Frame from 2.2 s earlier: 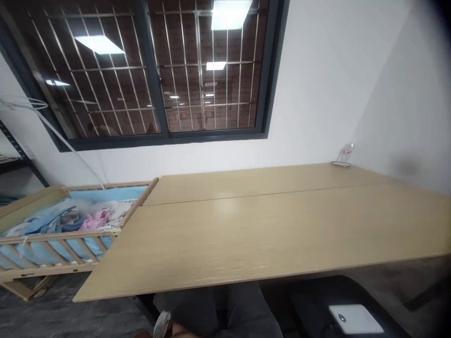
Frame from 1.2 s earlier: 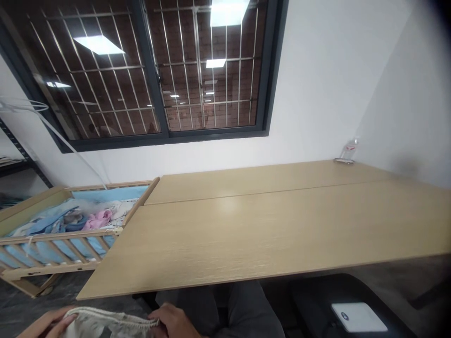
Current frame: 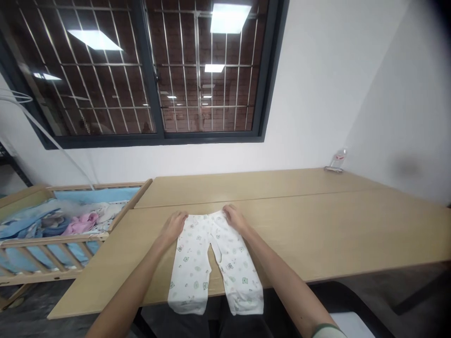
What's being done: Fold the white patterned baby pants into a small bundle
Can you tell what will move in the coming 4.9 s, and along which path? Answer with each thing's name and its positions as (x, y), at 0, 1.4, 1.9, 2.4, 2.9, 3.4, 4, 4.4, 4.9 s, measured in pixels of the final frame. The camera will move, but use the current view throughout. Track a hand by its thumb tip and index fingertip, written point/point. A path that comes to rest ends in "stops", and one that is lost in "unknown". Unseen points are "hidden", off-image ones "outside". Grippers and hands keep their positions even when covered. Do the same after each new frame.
white patterned baby pants: (211, 252) (208, 238) (208, 237) (206, 237) (196, 240) (192, 248) (190, 248) (189, 248) (187, 241)
left hand: (184, 217)/(188, 219) (196, 215)/(195, 209) (256, 274)/(252, 274) (249, 270)/(249, 276) (210, 261)/(212, 280) (184, 272)/(183, 294) (177, 279)/(176, 302) (172, 283)/(171, 299) (201, 303)/(197, 284)

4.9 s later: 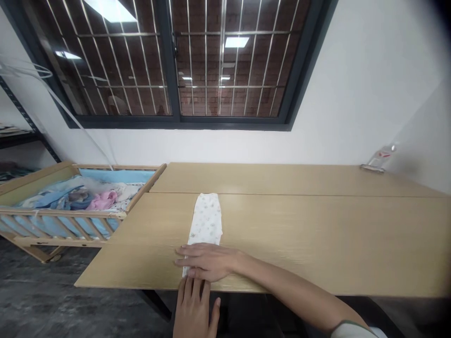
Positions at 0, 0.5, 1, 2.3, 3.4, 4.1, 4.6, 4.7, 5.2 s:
white patterned baby pants: (204, 233) (204, 233) (204, 233) (208, 246) (214, 226) (216, 219) stops
left hand: (214, 295)/(210, 276) (206, 295)/(211, 272) (208, 297)/(211, 273) (189, 292)/(204, 286) (206, 203)/(208, 204) (221, 240)/(214, 228) (229, 256)/(223, 241) (228, 256)/(222, 242) (227, 257)/(221, 237)
right hand: (189, 274)/(175, 262) (196, 255)/(185, 238) (200, 212)/(196, 202) (223, 292)/(212, 287) (221, 206)/(219, 202) (222, 205)/(221, 199) (201, 254)/(188, 243) (202, 246)/(190, 238) (207, 219)/(199, 210)

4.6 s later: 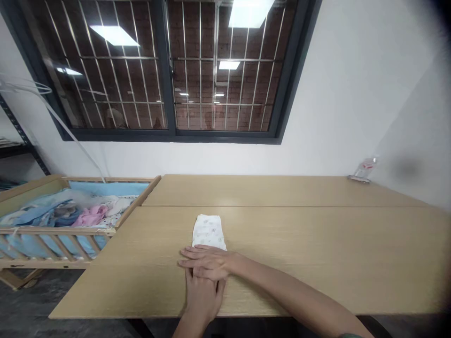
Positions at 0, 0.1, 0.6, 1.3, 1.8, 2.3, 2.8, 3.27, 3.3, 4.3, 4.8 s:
left hand: (222, 274)/(217, 257) (222, 274)/(216, 259) (221, 275)/(214, 253) (206, 263)/(207, 252) (193, 253)/(198, 255) (194, 237)/(196, 239) (198, 220)/(198, 223) (201, 222)/(198, 216) (203, 224)/(201, 216) (214, 236)/(208, 221) (206, 246)/(206, 226)
right hand: (193, 273)/(179, 260) (194, 264)/(182, 255) (200, 233)/(192, 224) (212, 230)/(207, 222) (223, 252)/(217, 247) (223, 234)/(221, 239) (223, 222)/(222, 225) (218, 222)/(216, 215) (215, 225)/(213, 216) (219, 230)/(221, 220) (215, 244)/(216, 221)

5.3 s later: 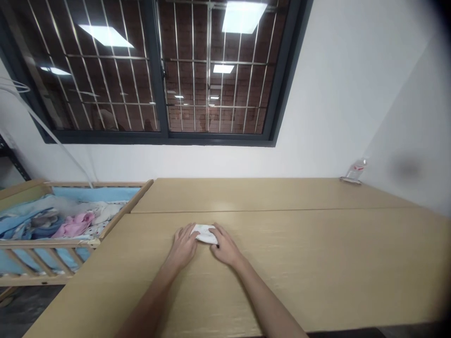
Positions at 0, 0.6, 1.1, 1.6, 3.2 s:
left hand: (193, 240)/(200, 235) (200, 234)/(196, 226) (201, 245)/(198, 240) (229, 266)/(216, 251) (199, 241)/(190, 243)
right hand: (215, 246)/(208, 230) (212, 219)/(213, 210) (208, 226)/(210, 220) (199, 259)/(186, 248) (211, 228)/(212, 223)

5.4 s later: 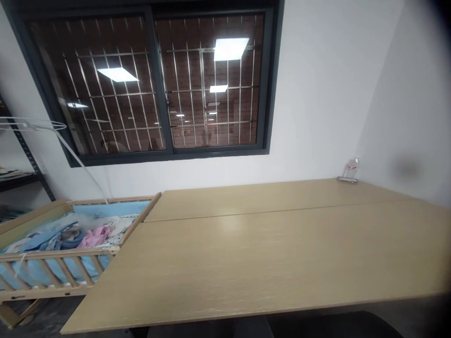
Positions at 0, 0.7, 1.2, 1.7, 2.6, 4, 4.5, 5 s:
white patterned baby pants: hidden (133, 319) (214, 271) (218, 279) (219, 269) (213, 255) stops

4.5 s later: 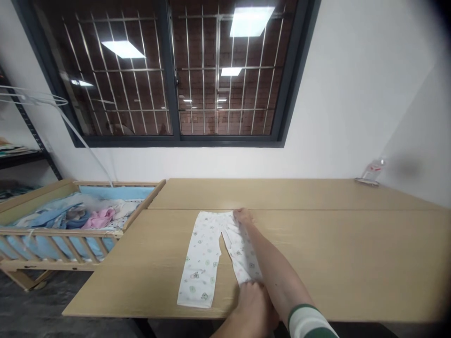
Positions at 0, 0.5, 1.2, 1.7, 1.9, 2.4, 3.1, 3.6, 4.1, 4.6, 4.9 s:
white patterned baby pants: (218, 251) (218, 250) (202, 260) (200, 260) (201, 256) (201, 256) (201, 256) (201, 256) (201, 256) (205, 263) (209, 269)
left hand: (276, 309)/(275, 308) (254, 282)/(256, 295) (187, 290)/(186, 311) (183, 296)/(182, 310) (201, 311)/(199, 287) (203, 325)/(201, 309) (204, 321)/(206, 297) (203, 320)/(206, 296) (188, 306)/(192, 291) (184, 321)/(198, 313) (184, 328)/(199, 317)

